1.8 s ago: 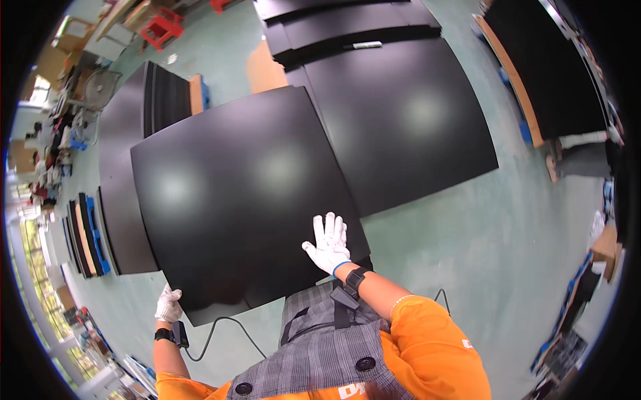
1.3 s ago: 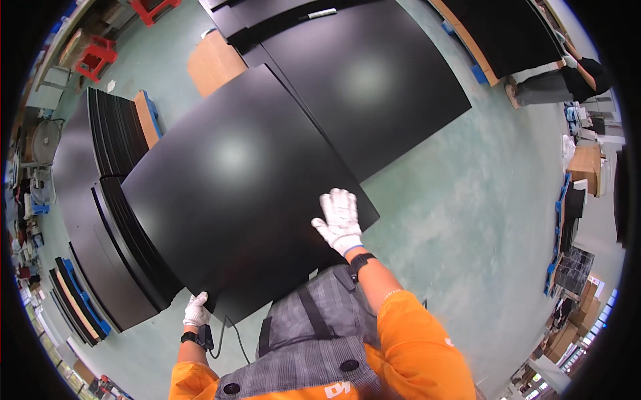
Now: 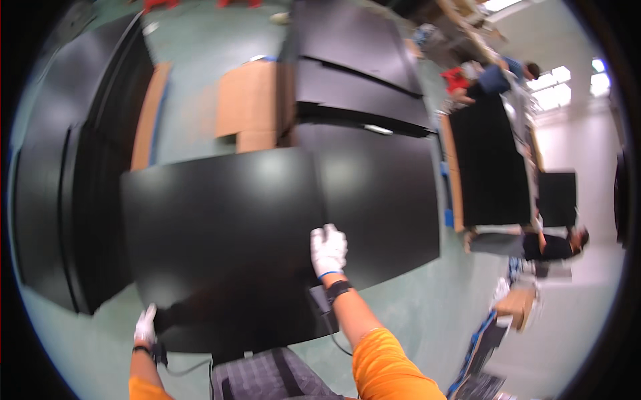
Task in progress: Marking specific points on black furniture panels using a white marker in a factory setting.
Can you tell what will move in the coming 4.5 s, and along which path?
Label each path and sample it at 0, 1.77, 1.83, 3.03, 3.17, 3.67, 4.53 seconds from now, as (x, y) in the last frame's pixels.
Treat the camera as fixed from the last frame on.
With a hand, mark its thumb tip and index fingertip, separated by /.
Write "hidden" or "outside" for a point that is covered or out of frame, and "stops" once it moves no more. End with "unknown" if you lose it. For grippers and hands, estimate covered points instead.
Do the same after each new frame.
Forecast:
large black furniture panel: (225, 245) (145, 267) (134, 273) (57, 213) (57, 211) (55, 210) (51, 208)
left hand: (152, 305)/(150, 306) (102, 331)/(107, 330) (94, 331)/(98, 328) (33, 251)/(36, 254) (32, 249)/(36, 252) (31, 247)/(34, 252) (33, 260)/(25, 260)
right hand: (317, 232)/(328, 229) (296, 214)/(298, 215) (280, 218)/(285, 220) (127, 172)/(137, 181) (125, 171)/(137, 180) (117, 169)/(128, 179) (118, 193)/(131, 207)

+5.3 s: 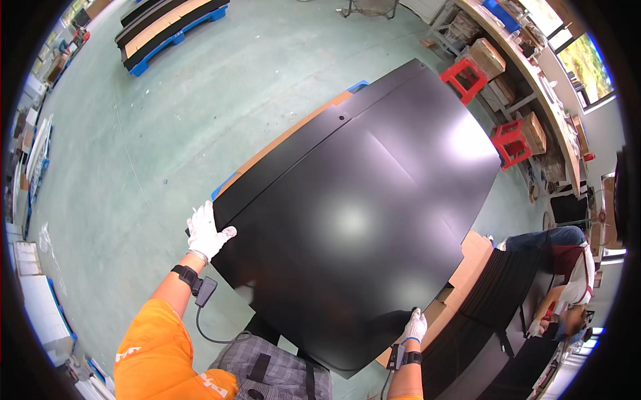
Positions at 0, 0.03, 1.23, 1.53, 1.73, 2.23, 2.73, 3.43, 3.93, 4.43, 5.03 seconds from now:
large black furniture panel: (338, 235) (338, 235) (336, 243) (338, 245) (325, 246) (340, 233) (358, 254) (472, 342) stops
left hand: (232, 231)/(207, 201) (233, 230)/(207, 201) (230, 270)/(232, 272) (232, 270)/(231, 273) (227, 270)/(229, 275) (217, 213)/(199, 193) (234, 189)/(221, 175) (267, 244)/(257, 218) (372, 350)/(379, 332) (423, 381)/(435, 369) (450, 378)/(460, 369)
right hand: (418, 308)/(418, 311) (418, 309)/(418, 311) (411, 180)/(424, 179) (411, 181)/(423, 180) (406, 181)/(422, 178) (408, 286)/(429, 292) (387, 327)/(390, 330) (356, 347)/(364, 341) outside outside (439, 389)/(448, 383)

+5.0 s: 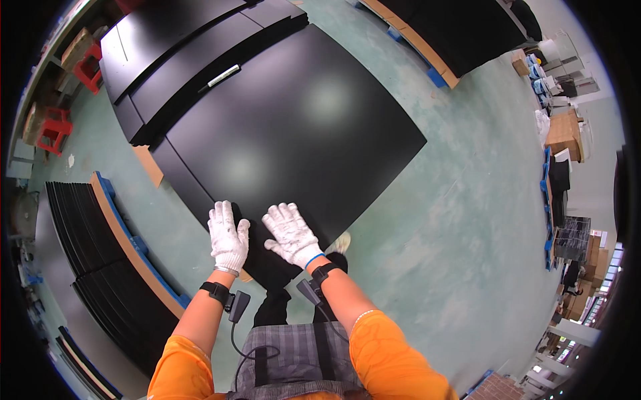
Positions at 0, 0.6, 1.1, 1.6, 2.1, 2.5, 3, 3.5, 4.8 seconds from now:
left hand: (242, 222)/(225, 202) (239, 207)/(215, 195) (240, 206)/(217, 195) (229, 212)/(208, 198) (224, 211)/(203, 197) (259, 159)/(243, 139) (272, 160)/(252, 141) (282, 161)/(260, 144) (250, 204)/(220, 209)
right hand: (269, 241)/(269, 212) (412, 128)/(417, 128) (410, 125)/(414, 133) (410, 123)/(410, 137) (400, 141)/(408, 139) (370, 111)/(386, 104) (308, 54)/(320, 41) (315, 47)/(330, 38) (318, 77)/(312, 65)

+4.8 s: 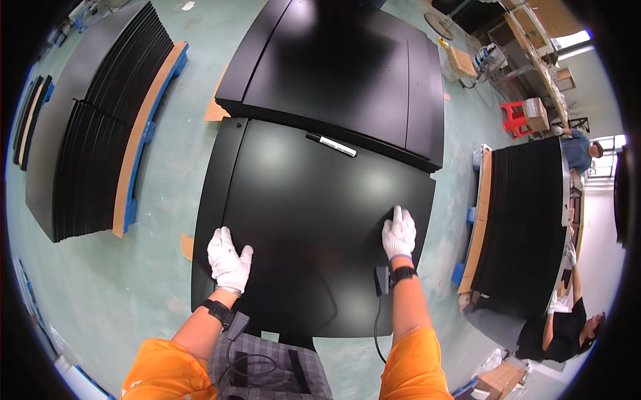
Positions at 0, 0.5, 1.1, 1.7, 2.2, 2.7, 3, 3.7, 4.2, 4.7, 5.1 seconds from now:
left hand: (246, 249)/(223, 228) (229, 229)/(212, 229) (234, 248)/(222, 251) (236, 260)/(225, 251) (237, 259)/(226, 251) (243, 258)/(231, 248) (246, 259)/(234, 249) (224, 347)/(208, 333) (234, 327)/(221, 311) (232, 312)/(209, 295) (223, 297)/(192, 283)
right hand: (390, 222)/(398, 208) (377, 163)/(381, 149) (379, 173)/(382, 164) (318, 211)/(318, 197) (309, 182)/(319, 162) (243, 163)/(246, 138) (240, 217)/(241, 190) (266, 351)/(256, 343) (293, 340)/(291, 327) (408, 326)/(407, 322) (400, 322)/(393, 319)

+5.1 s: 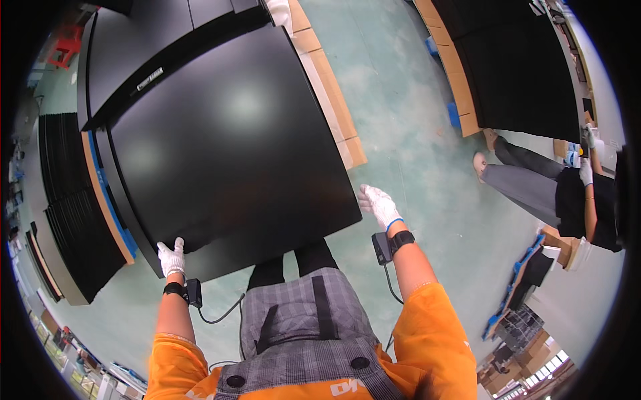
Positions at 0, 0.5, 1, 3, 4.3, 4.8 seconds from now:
large black furniture panel: (230, 155) (226, 158) (231, 157) (105, 219) (87, 196) (69, 152)
right hand: (365, 187)/(361, 187) (325, 132)/(331, 135) (333, 140)/(341, 141) unknown

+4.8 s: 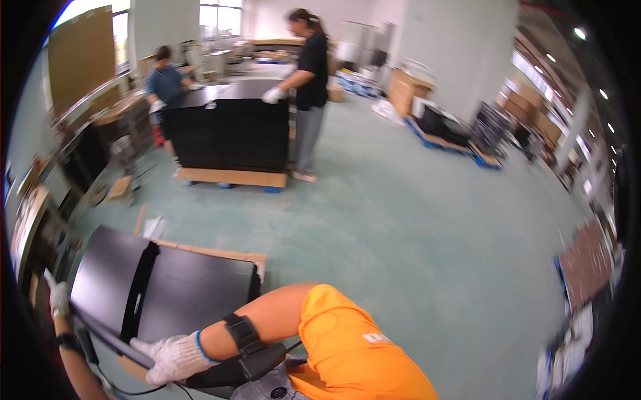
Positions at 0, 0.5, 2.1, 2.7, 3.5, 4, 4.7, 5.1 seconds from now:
large black furniture panel: (115, 350) (115, 351) (148, 371) (155, 396) outside outside outside outside
right hand: (159, 382)/(138, 340) (168, 384)/(145, 342) (204, 363)/(212, 372) (233, 381)/(233, 381) (238, 389)/(236, 379) (237, 387)/(236, 373) (224, 351)/(230, 352) (212, 360)/(219, 360)

